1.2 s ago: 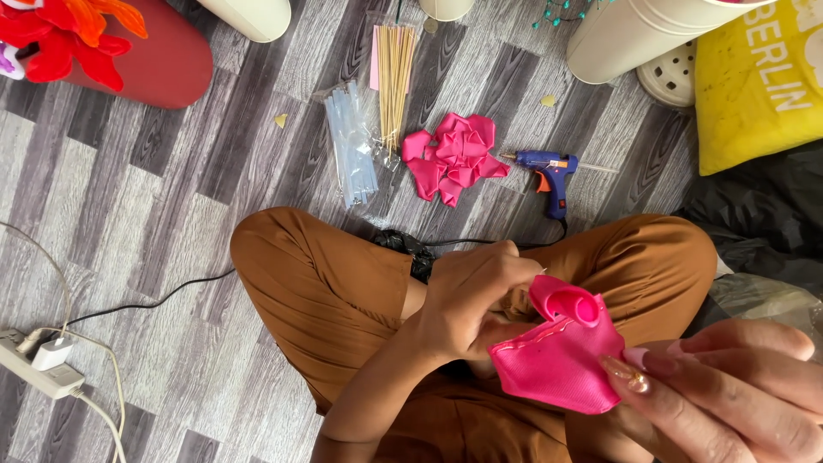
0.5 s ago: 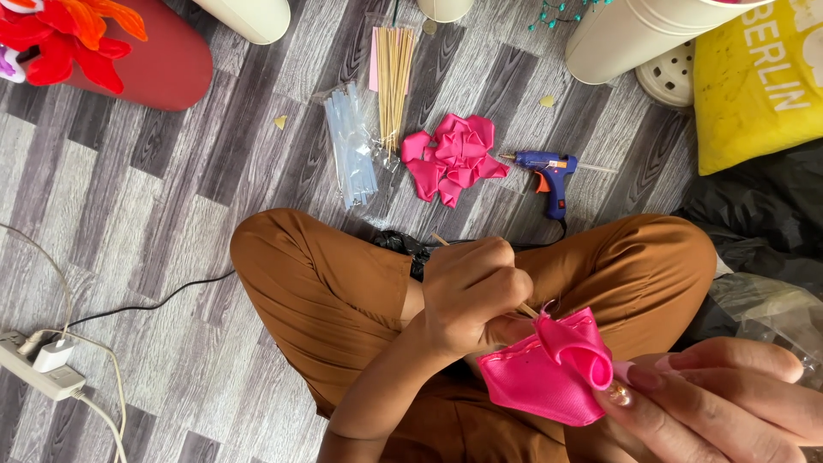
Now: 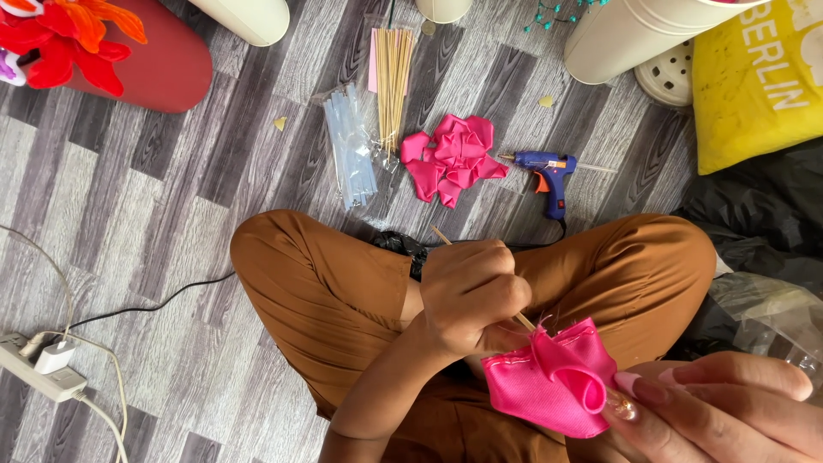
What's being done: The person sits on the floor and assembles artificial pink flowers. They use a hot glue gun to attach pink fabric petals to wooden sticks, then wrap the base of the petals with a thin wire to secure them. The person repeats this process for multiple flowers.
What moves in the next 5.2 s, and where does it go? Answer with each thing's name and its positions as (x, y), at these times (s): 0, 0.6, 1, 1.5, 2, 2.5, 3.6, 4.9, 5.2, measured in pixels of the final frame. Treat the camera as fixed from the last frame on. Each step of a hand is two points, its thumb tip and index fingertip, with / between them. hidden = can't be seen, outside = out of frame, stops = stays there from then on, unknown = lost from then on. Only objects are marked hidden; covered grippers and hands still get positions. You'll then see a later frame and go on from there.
pink fabric rose on a wooden stick: (556, 373) (553, 385) (537, 385) (535, 359) (533, 347) (529, 341) (532, 380) (538, 416) (536, 410)
left hand: (526, 350)/(505, 305) (525, 357)/(508, 307) (493, 324)/(482, 297) (460, 264)/(460, 294) (518, 330)/(459, 289) (519, 322)/(460, 274) (518, 358)/(477, 304) (529, 388)/(499, 331) (530, 380)/(499, 329)
right hand: (640, 307)/(660, 310) (627, 332)/(627, 346) (649, 391)/(656, 378) (588, 333)/(556, 307) (567, 323)/(549, 304) (563, 329)/(540, 316) (606, 394)/(560, 372) (567, 436)/(579, 416) (565, 422)/(579, 401)

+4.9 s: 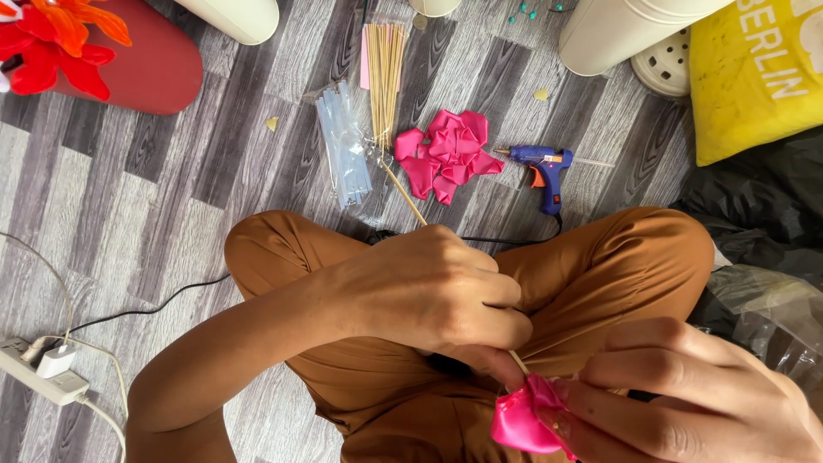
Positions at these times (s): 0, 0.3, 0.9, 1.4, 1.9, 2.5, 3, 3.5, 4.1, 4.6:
pink fabric rose on a wooden stick: (530, 414) (528, 408) (532, 406) (536, 408) (540, 409) (541, 410) (543, 423) (544, 435) (535, 423) (526, 382)
left hand: (521, 386)/(490, 328) (521, 378)/(491, 327) (514, 390)/(498, 333) (509, 399)/(508, 347) (513, 401)/(505, 351) (519, 400)/(510, 347) (520, 391)/(524, 359) (519, 407)/(522, 366) (497, 401)/(538, 369) (509, 357)/(536, 359)
right hand: (559, 434)/(571, 414) (557, 420)/(571, 398) (552, 416)/(568, 395) (585, 405)/(562, 401) (604, 420)/(569, 409) (575, 451)/(547, 426) (588, 436)/(537, 419) (583, 421)/(528, 398) (585, 409)/(555, 395) (583, 377)/(552, 367)

